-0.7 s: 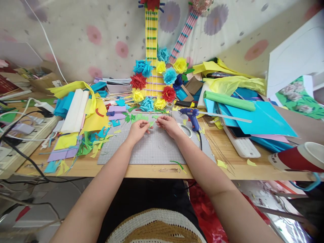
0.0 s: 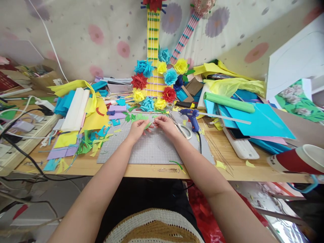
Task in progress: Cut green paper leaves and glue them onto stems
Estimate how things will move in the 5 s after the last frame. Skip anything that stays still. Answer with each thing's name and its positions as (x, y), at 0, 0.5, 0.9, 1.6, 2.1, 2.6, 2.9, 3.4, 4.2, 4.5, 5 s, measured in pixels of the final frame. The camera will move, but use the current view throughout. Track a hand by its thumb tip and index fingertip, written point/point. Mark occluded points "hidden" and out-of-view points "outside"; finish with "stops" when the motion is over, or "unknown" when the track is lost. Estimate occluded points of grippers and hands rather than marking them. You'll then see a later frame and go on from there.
left hand: (151, 119)/(152, 124) (150, 118)/(151, 124) (149, 118)/(150, 124) (144, 118)/(140, 119) (145, 125)/(141, 121) (143, 126)/(142, 122) (148, 124)/(147, 122) (143, 118)/(143, 120) (143, 119)/(144, 122) (143, 119)/(143, 121) (147, 117)/(146, 122)
right hand: (153, 119)/(156, 120) (153, 119)/(155, 120) (154, 118)/(157, 120) (149, 127)/(146, 128) (155, 127)/(154, 127) (158, 125)/(158, 125) (160, 121)/(159, 123) (164, 122)/(164, 122) (161, 118)/(158, 114) (162, 118)/(158, 114) (156, 119)/(153, 113)

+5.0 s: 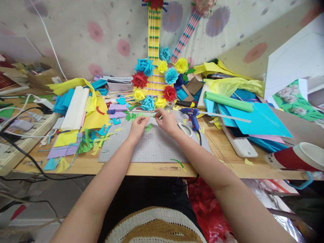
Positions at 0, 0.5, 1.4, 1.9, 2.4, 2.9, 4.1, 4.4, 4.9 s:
blue hot glue gun: (191, 113) (191, 113) (178, 116) (170, 118) (168, 119) (168, 119) (189, 111) stops
left hand: (148, 116)/(148, 121) (147, 121)/(145, 124) (147, 122)/(146, 125) (145, 122)/(145, 125) (146, 122)/(145, 125) (146, 122)/(146, 125) (144, 120)/(144, 123) (145, 121)/(144, 124) (146, 125)/(148, 124)
right hand: (157, 118)/(154, 112) (171, 121)/(170, 120) unknown

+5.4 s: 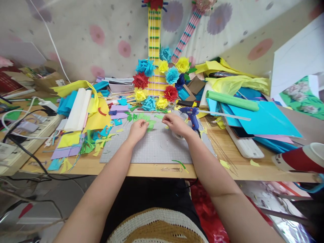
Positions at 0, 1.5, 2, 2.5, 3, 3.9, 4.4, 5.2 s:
left hand: (148, 123)/(147, 126) (150, 120)/(148, 119) (153, 122)/(151, 124) (151, 121)/(151, 125) stops
right hand: (164, 121)/(163, 123) (160, 122)/(160, 124) (160, 123)/(159, 124) (159, 124)/(159, 125) (158, 125)/(157, 126) (160, 124)/(160, 127) (158, 126)/(158, 127) (157, 125)/(157, 127)

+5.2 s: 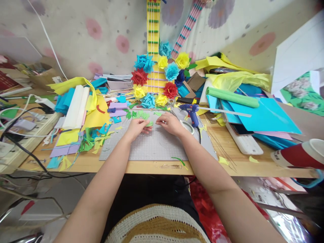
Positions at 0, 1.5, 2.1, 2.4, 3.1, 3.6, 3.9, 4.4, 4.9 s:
green paper stem with leaves: (150, 124) (146, 119) hidden hidden (143, 115) (143, 115) (143, 115) (144, 117) (145, 117)
left hand: (150, 121)/(150, 124) (145, 116)/(142, 113) (155, 118)/(156, 113) (153, 116)/(154, 112) (139, 121)/(140, 116) (148, 129)/(149, 121) (146, 127)/(147, 121) (145, 124)/(142, 119) (145, 123)/(142, 119)
right hand: (156, 123)/(156, 124) (153, 125)/(153, 128) (166, 117)/(163, 115) (166, 118)/(163, 114) (164, 114)/(160, 112) (164, 118)/(161, 114) (164, 119)/(160, 114) (164, 119)/(158, 116) (157, 127)/(148, 123)

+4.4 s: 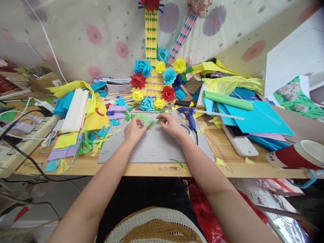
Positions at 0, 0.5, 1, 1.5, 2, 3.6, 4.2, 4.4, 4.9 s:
green paper stem with leaves: (143, 119) (143, 120) (142, 119) (145, 120) (149, 122) (140, 117) stops
left hand: (144, 126)/(141, 122) (144, 125)/(140, 121) (141, 123)/(137, 120) (145, 124)/(144, 122) (151, 126)/(148, 120) (130, 118)/(128, 115) (131, 118)/(128, 115) (131, 118)/(129, 116) (135, 119)/(132, 117)
right hand: (162, 122)/(156, 118) (155, 129)/(146, 126) (156, 131)/(148, 129) (158, 131)/(151, 123) (155, 126)/(149, 118) (150, 112)/(149, 112) unknown

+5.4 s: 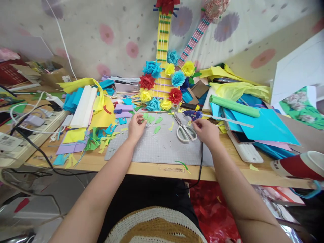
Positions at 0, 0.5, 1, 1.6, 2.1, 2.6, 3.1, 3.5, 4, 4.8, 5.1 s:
blue hot glue gun: (194, 115) (195, 115) (170, 121) (167, 124) (168, 123) (170, 123) (168, 124) (169, 123) (194, 115) stops
right hand: (192, 123)/(192, 124) (191, 118)/(194, 120) (167, 125)/(168, 125) (164, 128)/(165, 124) (165, 127)/(167, 124) (166, 126)/(169, 125) (164, 128)/(165, 123) (165, 127)/(168, 126) (190, 117)/(192, 121) (170, 127)/(167, 126) (165, 125)/(164, 125)

